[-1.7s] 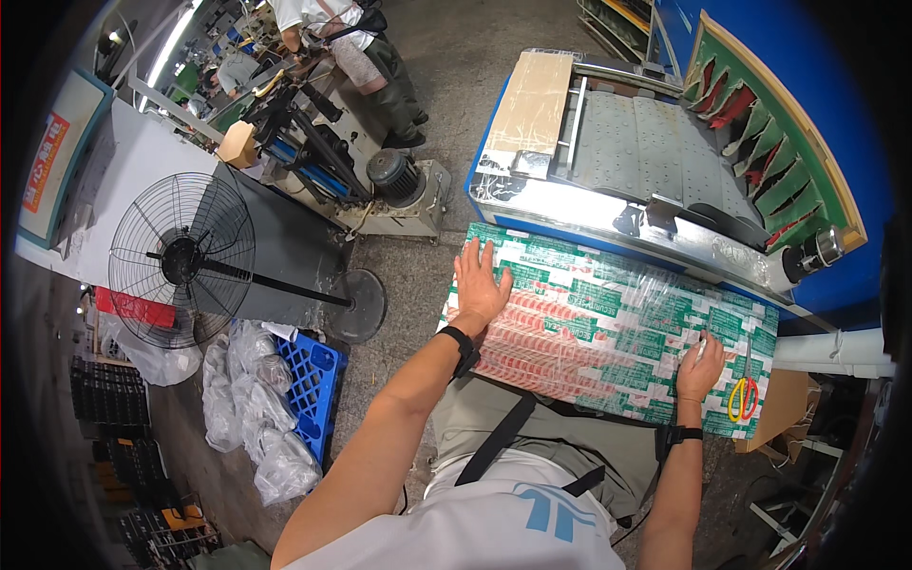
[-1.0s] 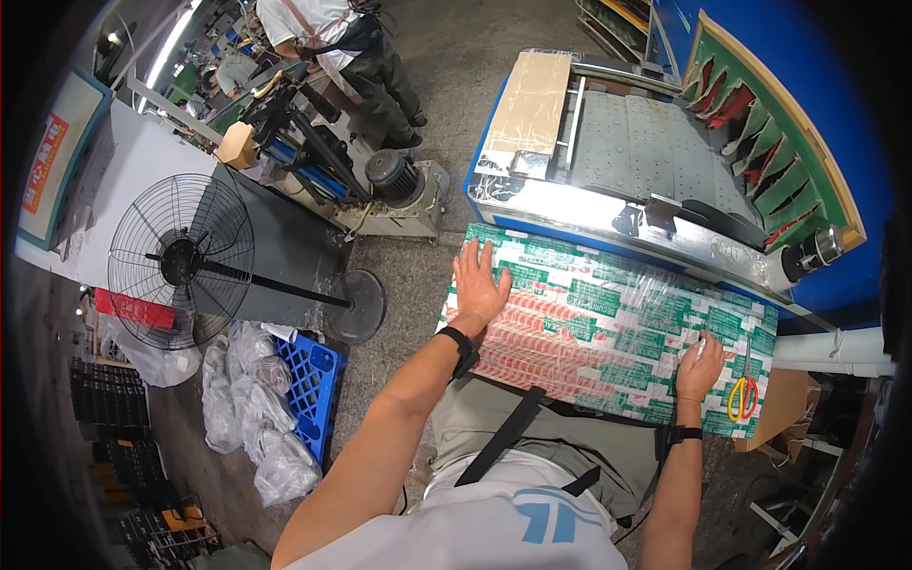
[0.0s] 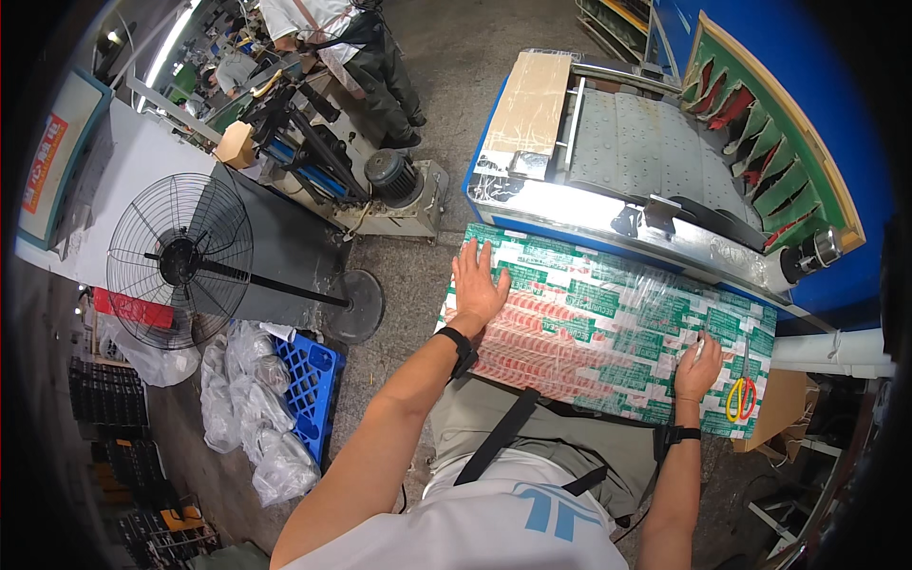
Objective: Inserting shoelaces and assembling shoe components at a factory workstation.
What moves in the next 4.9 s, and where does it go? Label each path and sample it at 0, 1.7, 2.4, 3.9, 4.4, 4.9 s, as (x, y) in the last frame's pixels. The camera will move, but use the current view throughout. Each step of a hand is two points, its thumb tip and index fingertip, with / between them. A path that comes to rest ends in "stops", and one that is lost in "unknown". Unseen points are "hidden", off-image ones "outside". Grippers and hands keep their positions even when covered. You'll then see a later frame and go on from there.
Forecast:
small shiny white spool: (698, 348) (698, 348) (698, 348) (690, 350) (686, 354) (678, 348)

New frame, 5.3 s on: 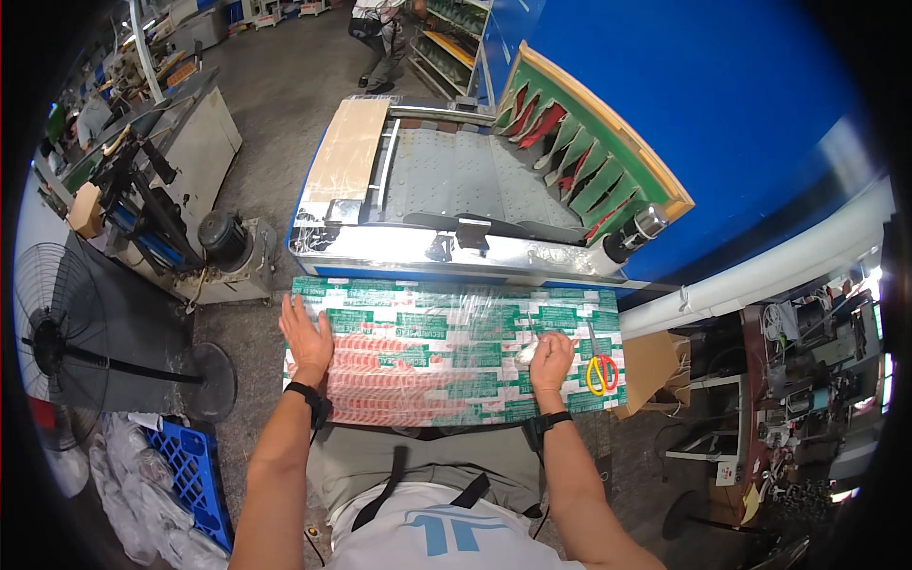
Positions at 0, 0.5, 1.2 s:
small shiny white spool: (527, 352) (526, 350) (538, 335)
left hand: (322, 315)/(299, 295) (321, 322)/(297, 293) (310, 350)/(297, 341)
right hand: (544, 340)/(541, 340) (545, 334)/(542, 334) (558, 327)/(558, 331)

